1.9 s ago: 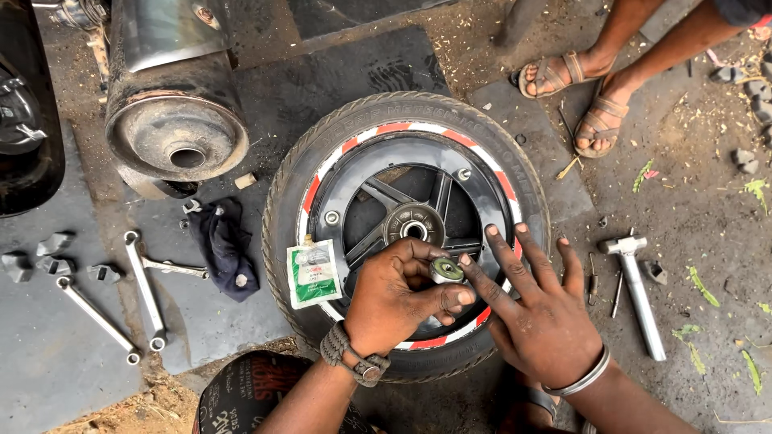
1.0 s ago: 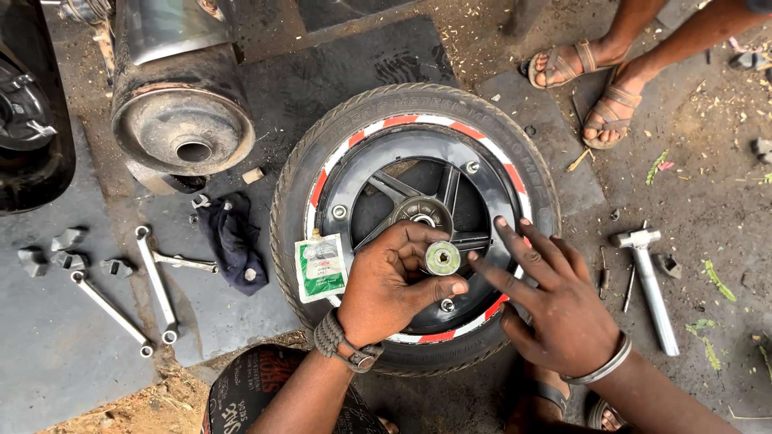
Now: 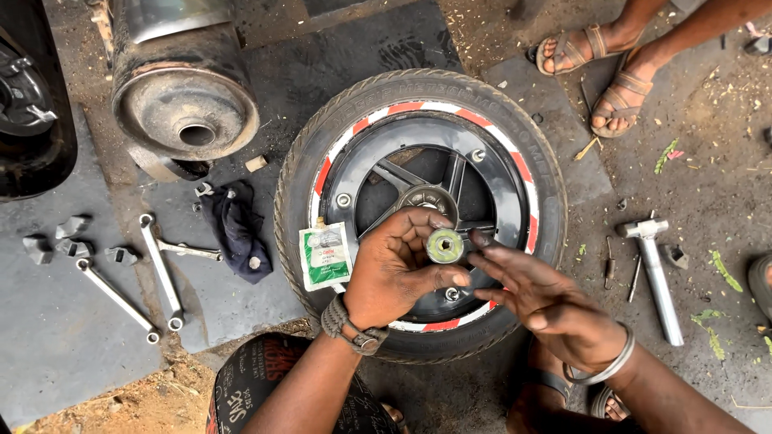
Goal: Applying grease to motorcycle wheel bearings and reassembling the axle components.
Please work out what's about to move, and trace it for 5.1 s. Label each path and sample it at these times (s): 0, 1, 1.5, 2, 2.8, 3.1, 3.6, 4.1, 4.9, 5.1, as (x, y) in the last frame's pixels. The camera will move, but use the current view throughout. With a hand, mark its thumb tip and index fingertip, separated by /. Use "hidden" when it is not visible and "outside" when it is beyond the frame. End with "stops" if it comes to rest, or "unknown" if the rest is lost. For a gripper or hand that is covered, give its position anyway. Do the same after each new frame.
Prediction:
small greased metal wheel bearing: (444, 246) (208, 262) (370, 205) (463, 223) (476, 235) (475, 239) (469, 242) (468, 241) (462, 229) (455, 225)
dark navy cloth rag: (238, 229) (233, 211) (406, 352) (435, 381) stops
left hand: (463, 279)/(452, 229) (238, 264)/(191, 250) (396, 221)/(366, 188) (482, 248)/(464, 204) (461, 262)/(451, 208) (470, 265)/(473, 218) (464, 265)/(469, 219) (465, 263)/(467, 216) (465, 255)/(454, 205) (462, 245)/(456, 204)
right hand: (531, 325)/(489, 253) (267, 234)/(233, 236) (435, 388)/(430, 377) (469, 278)/(454, 277) (488, 243)/(476, 221) (493, 246)/(476, 224) (492, 252)/(471, 224) (485, 246)/(472, 222) (493, 240)/(467, 212) (490, 228)/(464, 206)

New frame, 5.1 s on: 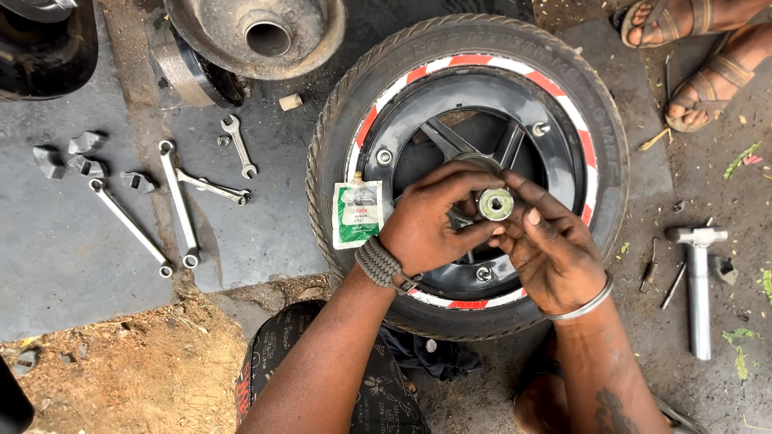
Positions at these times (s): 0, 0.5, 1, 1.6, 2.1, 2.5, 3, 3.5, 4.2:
left hand: (499, 229)/(502, 181) (497, 230)/(498, 180) (496, 231)/(494, 180) (496, 224)/(480, 181) (491, 228)/(499, 173) (496, 230)/(491, 177) (488, 236)/(496, 181) (493, 233)/(488, 181) (490, 231)/(483, 167)
right hand: (534, 213)/(505, 182) (517, 201)/(500, 193) (512, 203)/(501, 195) (528, 206)/(495, 194) (521, 196)/(495, 190) (512, 197)/(497, 194) (509, 199)/(495, 196) (523, 194)/(499, 201) (503, 198)/(488, 181)

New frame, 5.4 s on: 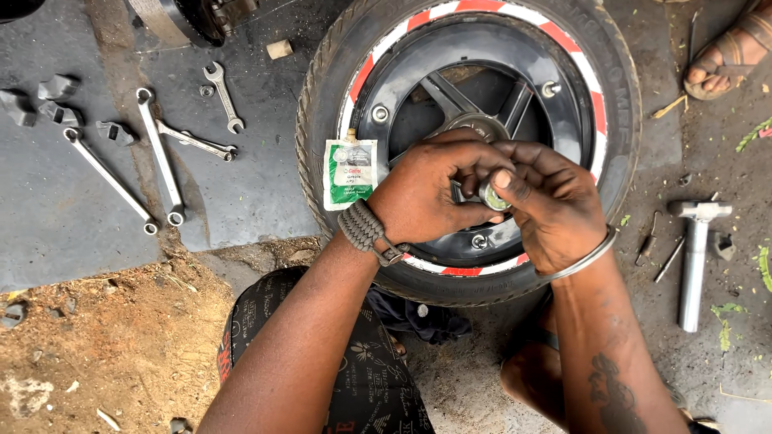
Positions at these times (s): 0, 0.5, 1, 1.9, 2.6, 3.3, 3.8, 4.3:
small greased metal wheel bearing: (496, 193) (493, 184) (497, 182) (496, 183) (479, 173) (489, 168) (478, 168) (486, 171)
left hand: (500, 217)/(510, 169) (499, 216)/(506, 163) (499, 214)/(513, 157) (498, 216)/(507, 157) (482, 201)/(490, 150) (495, 200)/(497, 143) (494, 196)/(478, 135) (491, 203)/(502, 145)
right hand: (504, 178)/(496, 151) (510, 169)/(498, 147) (531, 166)/(506, 138) (632, 205)/(505, 134) (586, 189)/(543, 100) (524, 160)/(470, 143) (520, 169)/(504, 153) (522, 170)/(503, 165)

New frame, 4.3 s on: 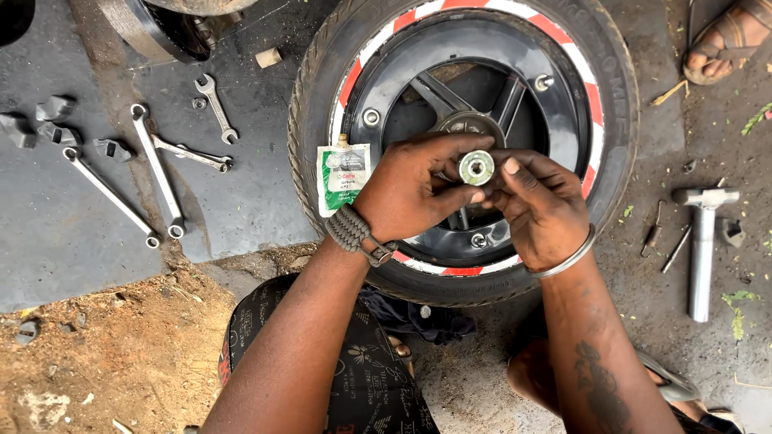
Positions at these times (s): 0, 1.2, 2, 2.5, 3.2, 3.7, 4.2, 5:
small greased metal wheel bearing: (476, 168) (474, 173) (474, 172) (480, 172) (477, 197) (468, 171) (480, 167) (477, 176)
left hand: (482, 200)/(491, 140) (481, 206)/(488, 144) (481, 201)/(486, 150) (483, 201)/(495, 150) (473, 229)/(498, 177) (485, 202)/(476, 143) (477, 193)/(494, 136) (480, 205)/(494, 148)
right hand: (514, 164)/(494, 160) (505, 163)/(487, 165) (500, 167)/(487, 166) (508, 162)/(491, 155) (508, 205)/(498, 118) (513, 172)/(489, 162) (516, 160)/(495, 166) (499, 167)/(488, 170)

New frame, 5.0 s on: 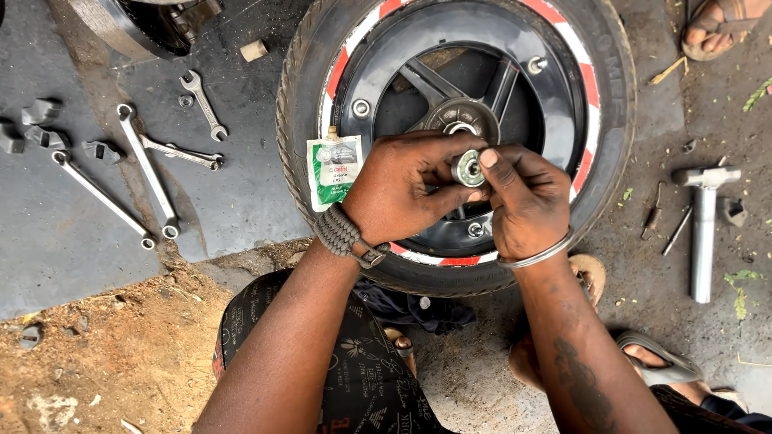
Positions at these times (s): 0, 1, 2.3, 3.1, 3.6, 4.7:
small greased metal wheel bearing: (470, 168) (467, 165) (481, 182) (456, 157) (470, 166) (481, 147)
dark navy cloth rag: (425, 311) (425, 311) (425, 311) (406, 302) (428, 315) (428, 315)
left hand: (475, 197)/(486, 138) (470, 199)/(482, 142) (476, 210)/(493, 154) (465, 187)/(464, 131) (476, 192)/(471, 134) (411, 115)/(399, 92)
right hand: (493, 158)/(483, 162) (499, 169)/(521, 112) (501, 195)/(509, 102) (425, 336)/(423, 329) (441, 292)/(425, 278) (480, 161)/(486, 131)

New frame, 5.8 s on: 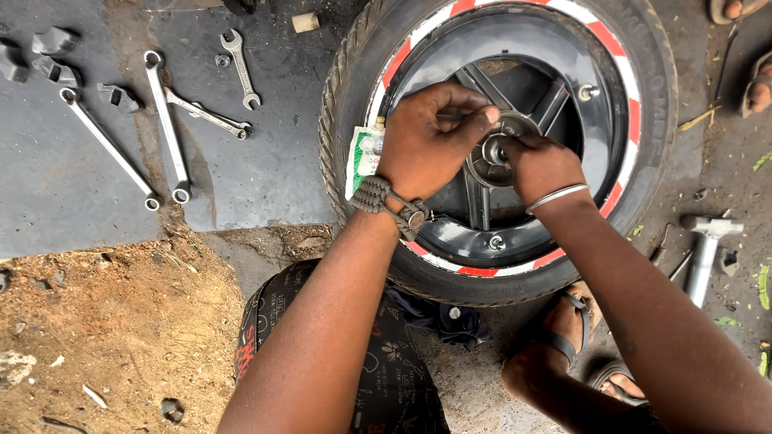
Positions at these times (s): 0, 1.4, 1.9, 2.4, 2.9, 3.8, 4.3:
small greased metal wheel bearing: (502, 153) (483, 166) (486, 156) (498, 150) stops
dark navy cloth rag: (446, 319) (446, 319) (446, 319) (464, 330) (504, 405) (642, 352) (640, 323)
left hand: (494, 113)/(485, 108) (481, 167)/(446, 126) (488, 158)/(434, 106) (481, 113)/(454, 87) (500, 141)/(479, 138) (547, 377)/(580, 326) (587, 303)/(626, 201)
right hand: (512, 165)/(503, 146) (492, 167)/(530, 136) (493, 159)/(534, 125) (423, 341)/(412, 323) (516, 393)/(522, 382) (580, 333)/(577, 320) (577, 320)/(571, 290)

